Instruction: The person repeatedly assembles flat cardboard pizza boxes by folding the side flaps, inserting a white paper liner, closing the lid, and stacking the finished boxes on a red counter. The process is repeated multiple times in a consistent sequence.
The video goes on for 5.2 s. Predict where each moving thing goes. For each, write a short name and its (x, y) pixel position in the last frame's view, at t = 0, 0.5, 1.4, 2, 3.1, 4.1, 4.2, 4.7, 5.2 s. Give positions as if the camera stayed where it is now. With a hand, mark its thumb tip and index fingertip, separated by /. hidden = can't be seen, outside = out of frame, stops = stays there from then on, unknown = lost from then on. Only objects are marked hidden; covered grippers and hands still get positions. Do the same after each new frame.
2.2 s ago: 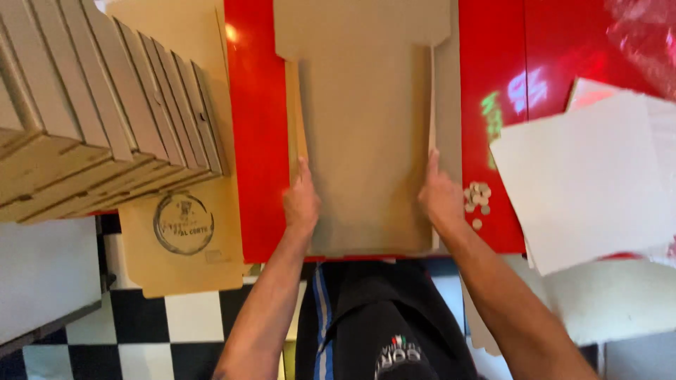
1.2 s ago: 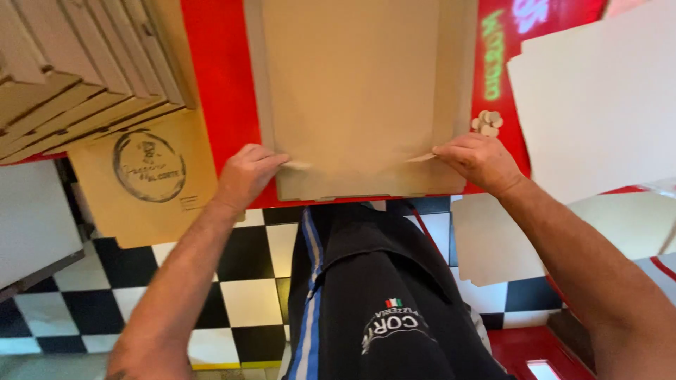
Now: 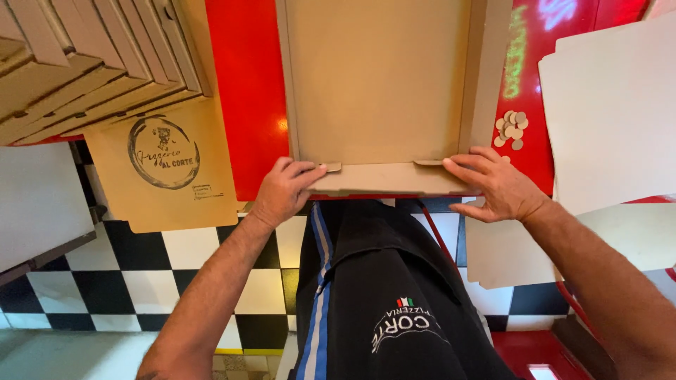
brown cardboard pizza box: (378, 58) (379, 52) (369, 44) (369, 21) outside stops
white paper liner: (618, 114) (618, 114) (618, 114) (618, 114) (615, 102) (593, 109) (597, 109) (594, 116) (591, 113)
left hand: (310, 193)/(325, 165) (315, 162)/(322, 149) (322, 181)/(337, 170) (329, 170)/(342, 162) (582, 186)/(588, 172) (555, 188)/(548, 185) (558, 182)/(553, 179) (563, 202)/(552, 183) (562, 200)/(547, 186)
right hand: (454, 201)/(445, 162) (445, 159)/(452, 145) (416, 169)/(421, 162) (431, 148)/(429, 144) (561, 194)/(552, 196) (548, 192)/(535, 194) (554, 193)/(540, 189) (547, 198)/(538, 194) (549, 197)/(540, 194)

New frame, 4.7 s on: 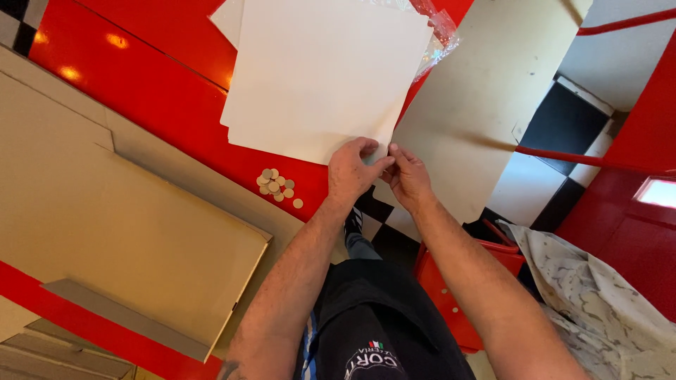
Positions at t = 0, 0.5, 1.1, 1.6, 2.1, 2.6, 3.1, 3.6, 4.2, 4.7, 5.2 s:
brown cardboard pizza box: (95, 222) (95, 222) (95, 222) (95, 222) (95, 222) (95, 222) (95, 222) (95, 222) (116, 228) (118, 226) (152, 206)
white paper liner: (327, 72) (324, 71) (321, 74) (269, 79) (61, 269) (130, 291) (164, 271) (165, 266) (169, 283) stops
left hand: (391, 160)/(373, 146) (388, 159)/(375, 150) (381, 161)/(373, 156) (308, 135)/(301, 119) (87, 354)/(97, 347) (178, 322)/(184, 312) (203, 306)/(208, 309) (215, 305)/(201, 310) (121, 262)/(127, 253) (105, 252)/(111, 253) (106, 225)/(76, 220)
right hand: (394, 146)/(387, 149) (393, 147)/(386, 149) (392, 151)/(384, 152) (396, 142)/(396, 140) (215, 220)/(213, 187) (153, 216)/(161, 204) (190, 207)/(203, 194) (195, 205)/(202, 195) (116, 176)/(112, 156) (119, 183)/(118, 174) (122, 116)/(108, 87)

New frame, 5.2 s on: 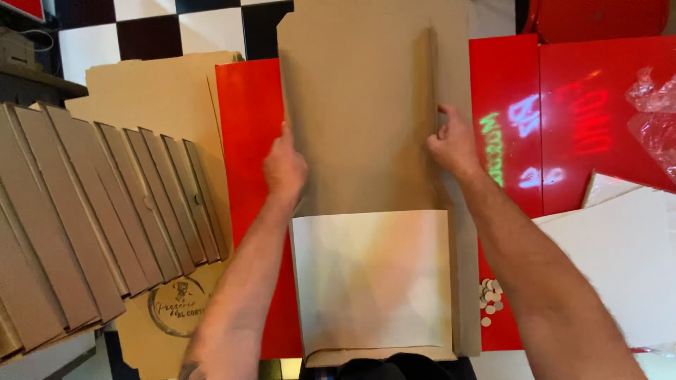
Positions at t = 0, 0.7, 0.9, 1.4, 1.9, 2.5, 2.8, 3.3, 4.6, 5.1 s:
brown cardboard pizza box: (364, 195) (351, 227) (348, 241) (377, 366) (366, 376) outside (360, 378) (353, 343) (348, 334) outside
left hand: (296, 152)/(284, 123) (287, 232)/(284, 211) (293, 230)/(288, 218) (286, 241)/(290, 236) (244, 297)/(240, 274) outside/(275, 348) outside/(274, 367) outside/(298, 339) outside/(246, 361) outside
right hand: (433, 139)/(442, 115) (430, 215)/(427, 197) (428, 212)/(431, 194) (439, 245)/(428, 224) (499, 264)/(489, 238) (461, 361)/(459, 318) outside/(462, 362) outside/(432, 335) (442, 347)/(436, 319) outside

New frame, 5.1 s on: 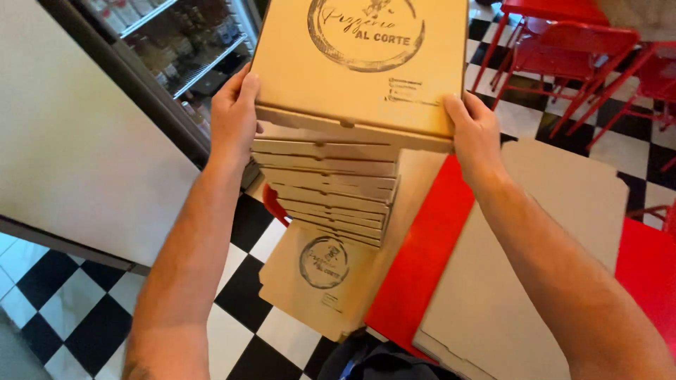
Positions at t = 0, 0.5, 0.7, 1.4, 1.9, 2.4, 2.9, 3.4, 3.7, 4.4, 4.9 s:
brown cardboard pizza box: (361, 47) (379, 68) (379, 68) hidden hidden hidden hidden hidden hidden hidden hidden
brown cardboard pizza box: (528, 264) (528, 264) (528, 264) (511, 227) (518, 240) (510, 244) (499, 242) (503, 241) (504, 243) (505, 241) (498, 239)
left hand: (253, 72)/(257, 57) (307, 126)/(297, 115) (426, 243)/(425, 227) (422, 236)/(414, 226) (440, 239)/(440, 211) (430, 247)/(449, 240) (402, 258)/(415, 262) (412, 262)/(425, 262) (424, 267)/(440, 268) (418, 296)/(443, 275) (431, 270)/(430, 260)
right hand: (451, 94)/(442, 92) (511, 127)/(493, 129) (507, 262)/(502, 260) (547, 310)/(555, 311) (566, 311)/(565, 298) (549, 332)/(559, 304) (537, 359)/(522, 333) (536, 348)/(533, 332) (527, 344)/(526, 327) (513, 367)/(523, 323) (521, 332)/(522, 323)

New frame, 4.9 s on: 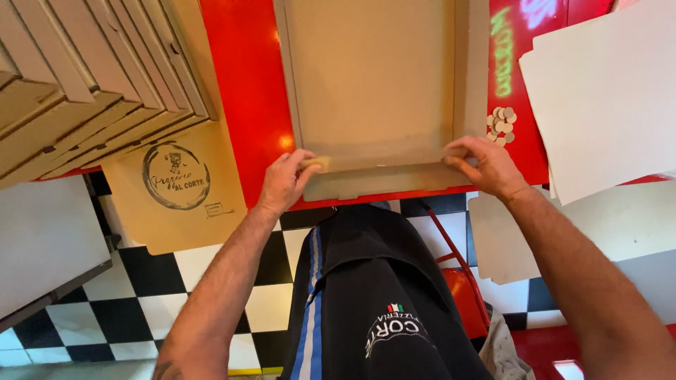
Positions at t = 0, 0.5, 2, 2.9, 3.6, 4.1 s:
brown cardboard pizza box: (375, 63) (384, 59) (357, 3) stops
white paper liner: (607, 103) (607, 103) (607, 103) (587, 99) (591, 106) outside
left hand: (318, 168)/(313, 155) (339, 175)/(343, 160) (375, 193)/(372, 163) (564, 196)/(555, 176) (554, 184)/(548, 180) (563, 58)/(555, 59)
right hand: (449, 162)/(447, 151) (425, 171)/(429, 151) (510, 125)/(519, 136) (544, 193)/(535, 192) (549, 194)/(541, 192) (590, 148)/(570, 135)

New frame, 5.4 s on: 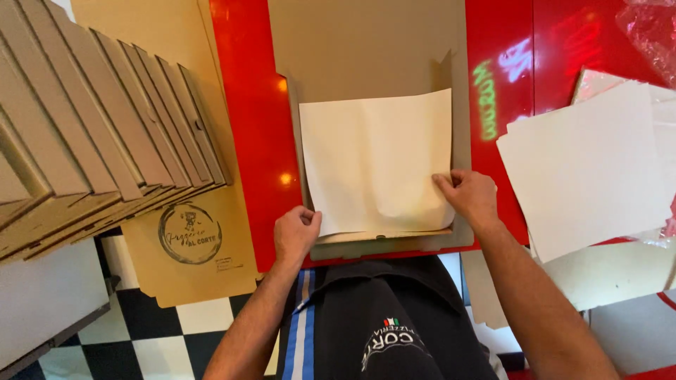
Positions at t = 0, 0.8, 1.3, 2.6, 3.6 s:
brown cardboard pizza box: (370, 93) (370, 93) (357, 93) (362, 105) (390, 178)
white paper liner: (377, 164) (369, 152) (373, 150) (373, 150) hidden
left hand: (318, 211)/(312, 214) (356, 184)/(359, 155) (303, 95)/(302, 111) (280, 66)/(274, 72) (302, 137)/(298, 126)
right hand: (435, 175)/(448, 178) (408, 170)/(412, 161) (409, 90)/(415, 90) (435, 38)/(426, 45) (446, 115)/(439, 98)

